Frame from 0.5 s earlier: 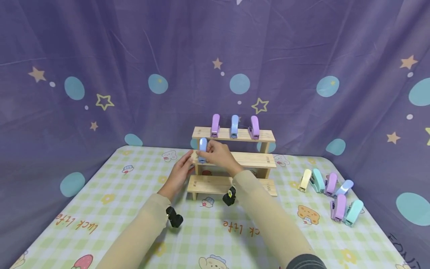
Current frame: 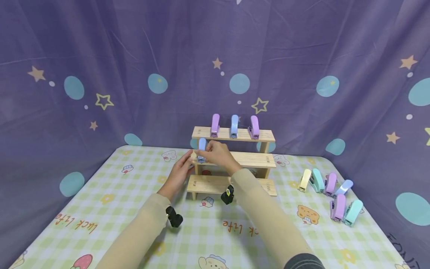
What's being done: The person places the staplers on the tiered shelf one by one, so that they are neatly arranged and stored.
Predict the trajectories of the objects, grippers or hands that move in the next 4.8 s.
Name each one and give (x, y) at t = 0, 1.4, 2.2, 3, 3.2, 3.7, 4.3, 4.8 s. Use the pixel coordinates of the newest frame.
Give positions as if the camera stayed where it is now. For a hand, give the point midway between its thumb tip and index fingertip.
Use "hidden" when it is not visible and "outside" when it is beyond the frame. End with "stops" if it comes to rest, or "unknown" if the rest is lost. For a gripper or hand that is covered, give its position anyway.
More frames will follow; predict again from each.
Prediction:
right hand: (196, 153) (230, 155) (276, 164) (300, 177) (302, 180) (299, 183) stops

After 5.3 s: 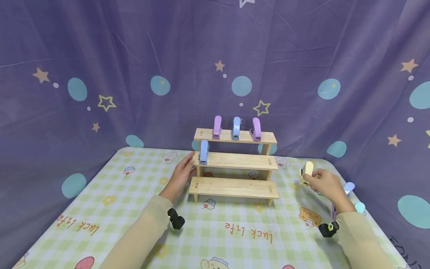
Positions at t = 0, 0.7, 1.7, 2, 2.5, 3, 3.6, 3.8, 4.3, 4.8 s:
pale yellow stapler: (307, 173) (296, 162) (243, 155) (232, 153) (227, 152) stops
right hand: (301, 177) (291, 166) (240, 160) (228, 158) (223, 156) (221, 156) (221, 155) (224, 156) (242, 162) (270, 171)

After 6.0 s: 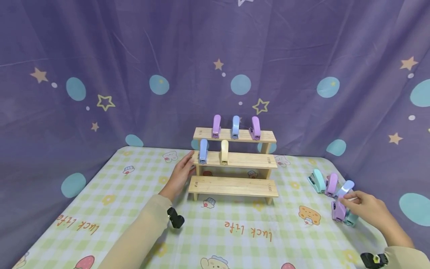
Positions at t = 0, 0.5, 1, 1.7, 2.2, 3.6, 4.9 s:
purple stapler: (339, 209) (339, 209) (339, 208) (339, 209) (336, 202) (262, 162) (245, 153)
right hand: (337, 198) (340, 201) (335, 212) (336, 212) (331, 205) (257, 165) (239, 156)

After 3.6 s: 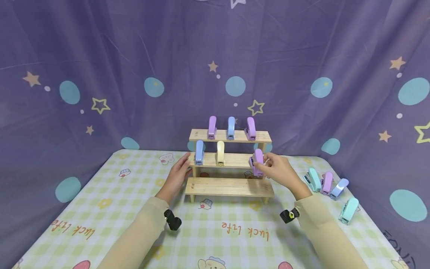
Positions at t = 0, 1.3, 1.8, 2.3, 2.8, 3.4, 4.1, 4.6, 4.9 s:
purple stapler: (257, 162) (240, 153) stops
right hand: (253, 165) (235, 156) (236, 155) (257, 161) (294, 170) (336, 184) unknown

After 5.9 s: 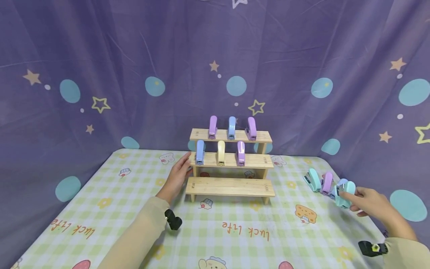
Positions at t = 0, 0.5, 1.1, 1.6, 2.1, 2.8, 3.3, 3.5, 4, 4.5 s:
mint green stapler: (345, 194) (321, 179) (282, 163) (265, 157) (262, 155) stops
right hand: (340, 197) (315, 183) (278, 167) (262, 160) (258, 157) (257, 155) (273, 159) (282, 163) (306, 171) (312, 174)

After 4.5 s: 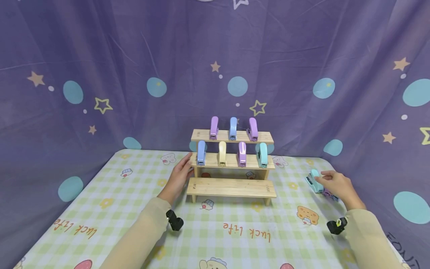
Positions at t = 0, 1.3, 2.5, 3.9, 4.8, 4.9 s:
mint green stapler: (315, 181) (312, 183) (293, 179) (220, 183) (211, 180) (211, 179)
right hand: (313, 175) (308, 183) (288, 181) (217, 185) (206, 180) (206, 180)

